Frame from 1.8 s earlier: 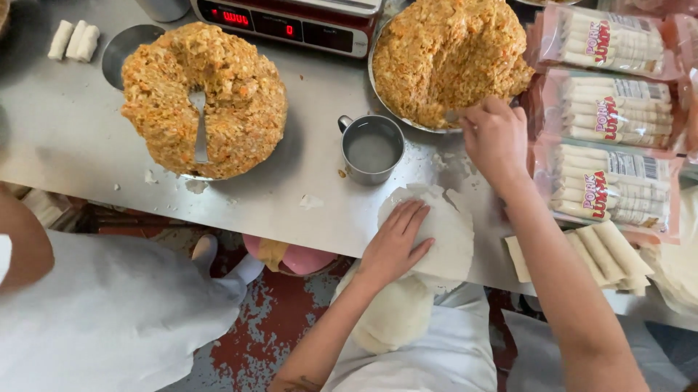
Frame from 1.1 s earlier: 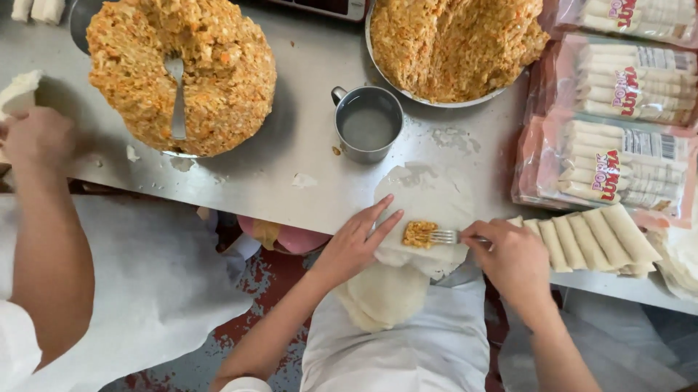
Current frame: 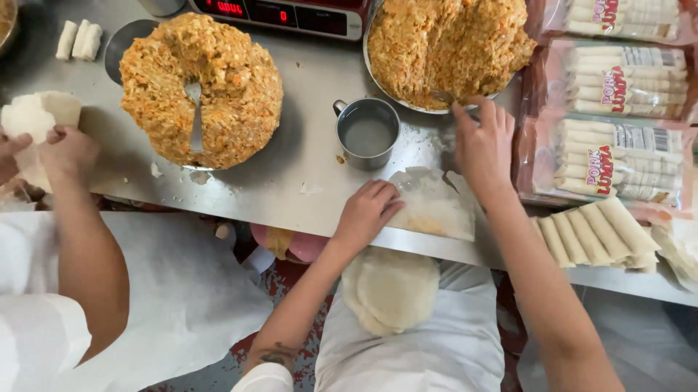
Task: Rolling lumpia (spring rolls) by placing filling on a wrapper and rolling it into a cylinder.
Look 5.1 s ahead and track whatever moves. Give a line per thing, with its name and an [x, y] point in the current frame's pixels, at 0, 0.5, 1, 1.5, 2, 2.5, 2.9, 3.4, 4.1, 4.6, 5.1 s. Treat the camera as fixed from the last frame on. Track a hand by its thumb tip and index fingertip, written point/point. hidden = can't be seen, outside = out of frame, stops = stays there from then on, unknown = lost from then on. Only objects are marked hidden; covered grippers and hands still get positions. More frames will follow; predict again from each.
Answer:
left hand: [402, 206]/[398, 198] [427, 253]/[429, 221] [406, 212]/[410, 211] [409, 208]/[399, 187] [400, 223]/[390, 222] [428, 243]/[424, 219] [435, 241]/[423, 212] [428, 248]/[419, 210] [423, 247]/[418, 211] [414, 240]/[422, 207] [424, 212]/[425, 198]
right hand: [461, 124]/[456, 108] [431, 247]/[430, 214] [459, 216]/[454, 212] [445, 217]/[449, 219] [456, 224]/[473, 223] [432, 225]/[428, 220] [443, 199]/[428, 204] [454, 196]/[433, 177] [445, 180]/[431, 157] [426, 234]/[424, 213] [429, 212]/[436, 191]

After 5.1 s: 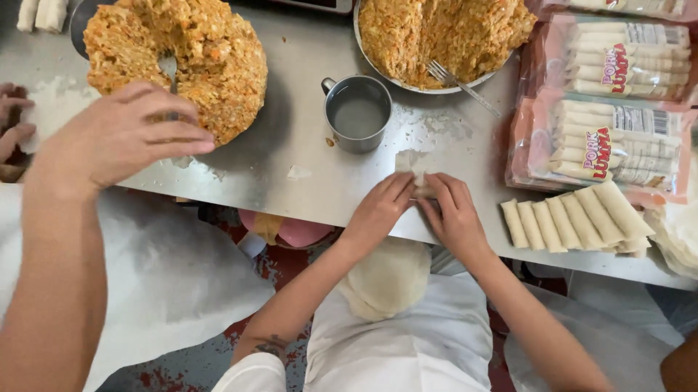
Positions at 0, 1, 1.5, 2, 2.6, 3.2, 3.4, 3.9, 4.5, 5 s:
thin white lumpia wrapper: [418, 183] [417, 183] [417, 175] [420, 163] [419, 217] [439, 257] [633, 247] [631, 235] hidden hidden
left hand: [414, 199]/[415, 185] [413, 186]/[416, 178] [409, 183]/[417, 158] [413, 168]/[416, 157] [409, 217]/[413, 208] [428, 259]/[435, 250] [405, 241]/[424, 241] [385, 261]/[393, 252] [408, 280]/[401, 258] [402, 276]/[387, 271]
right hand: [419, 199]/[426, 177] [426, 185]/[423, 180] [422, 186]/[423, 170] [429, 169]/[419, 166] [430, 215]/[429, 197] [450, 272]/[435, 264] [625, 268]/[631, 264] [658, 240]/[659, 230] [407, 254]/[417, 256] [399, 266]/[399, 252]

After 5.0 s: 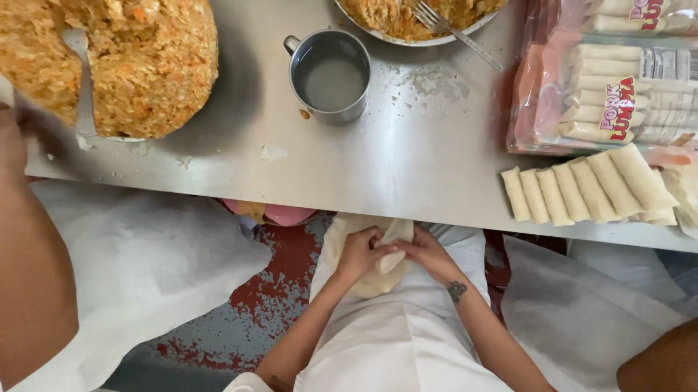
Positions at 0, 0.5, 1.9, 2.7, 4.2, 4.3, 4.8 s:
thin white lumpia wrapper: [382, 248] [381, 249] [373, 247] [376, 248] [350, 244] stops
left hand: [397, 250]/[381, 245] [372, 233]/[374, 223] [371, 240]/[360, 228] [367, 214]/[365, 214] [309, 225]/[312, 217] [309, 228]/[310, 222] [316, 226]/[317, 220]
right hand: [393, 240]/[393, 224] [396, 239]/[396, 225] [382, 251]/[388, 211] [391, 213]/[392, 211] [371, 217]/[374, 214] [374, 216]/[376, 215] [369, 224]/[360, 222]

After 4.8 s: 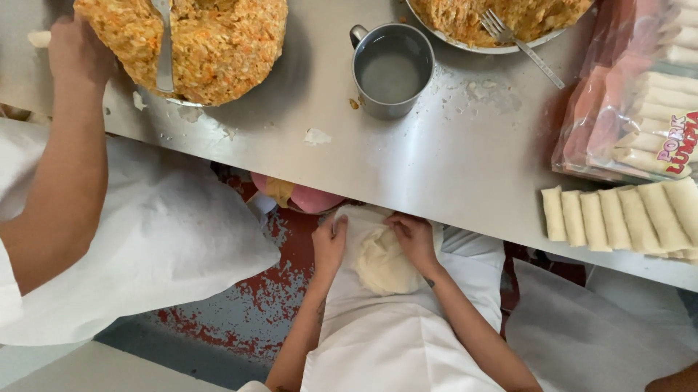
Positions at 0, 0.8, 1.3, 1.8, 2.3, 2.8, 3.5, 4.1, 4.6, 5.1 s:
thin white lumpia wrapper: [373, 244] [368, 243] [368, 243] [337, 241] [344, 240] [347, 241] [423, 252] [450, 181] stops
left hand: [343, 218]/[344, 213] [333, 218]/[334, 213] [343, 218]/[346, 216] [291, 222]/[294, 227] [306, 217]/[303, 218] [313, 219]/[307, 218] [385, 245]/[391, 219] [456, 198]/[455, 150] [457, 223]/[451, 167] [448, 223]/[419, 150]
right hand: [394, 225]/[386, 221] [398, 221]/[401, 209] [380, 202]/[390, 192] [381, 214]/[380, 204] [389, 271]/[389, 268] [371, 236]/[370, 213] [449, 235]/[446, 224] [467, 134]/[464, 116] [386, 98]/[390, 72] [432, 164]/[417, 130]

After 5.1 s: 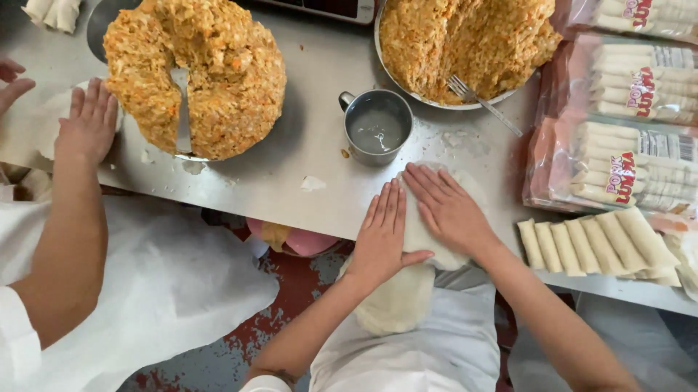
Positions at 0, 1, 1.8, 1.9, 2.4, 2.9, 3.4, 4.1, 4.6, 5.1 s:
metal fork: [482, 102] [479, 92] [474, 102] [481, 96] [479, 225] [471, 238] [488, 228] [467, 99] stops
dollop of orange meat filling: hidden hidden [447, 99] [459, 95] [443, 215] [430, 236] [435, 236] [433, 224] [432, 216] [428, 219]
left hand: [436, 257]/[404, 192] [447, 259]/[450, 201] [445, 260]/[451, 213] [444, 259]/[450, 213] [419, 248]/[413, 196] [413, 253]/[418, 210] [405, 249]/[429, 225] [434, 240]/[442, 211] [411, 214]/[417, 207] [402, 226]/[373, 198]
right hand: [416, 204]/[401, 174] [499, 102]/[496, 101] [481, 107]/[470, 97] [488, 102]/[480, 96] [469, 228]/[466, 220] [480, 243]/[479, 239] [480, 230]/[478, 229] [436, 236]/[446, 198] [463, 217]/[454, 208] [465, 222]/[492, 224]

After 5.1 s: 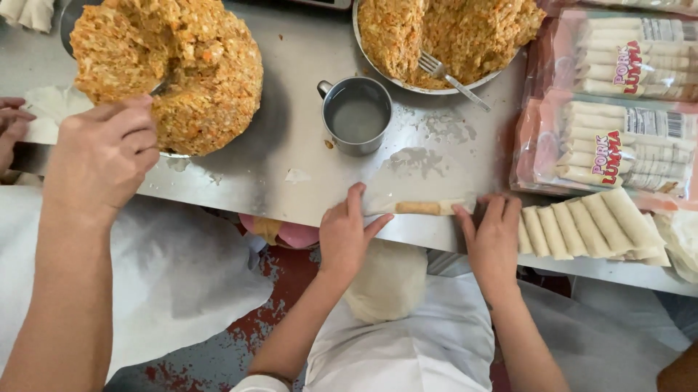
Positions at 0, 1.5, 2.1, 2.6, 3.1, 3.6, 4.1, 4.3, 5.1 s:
thin white lumpia wrapper: [420, 199] [423, 184] [420, 173] [421, 172] [421, 154] [416, 221] [416, 215] [411, 215] [420, 241]
left hand: [391, 215]/[362, 188] [416, 198]/[419, 187] [412, 181]/[416, 162] [411, 179]/[415, 160] [411, 155]/[415, 147] [411, 225]/[412, 206] [405, 225]/[406, 208] [404, 225]/[403, 209] [410, 251]/[408, 230]
right hand: [456, 209]/[483, 209] [420, 205]/[427, 188] [431, 185]/[425, 165] [434, 177]/[434, 172] [429, 157]/[427, 147] [431, 220]/[432, 196] [438, 216]/[437, 214] [424, 221]/[426, 218] [427, 249]/[425, 231]

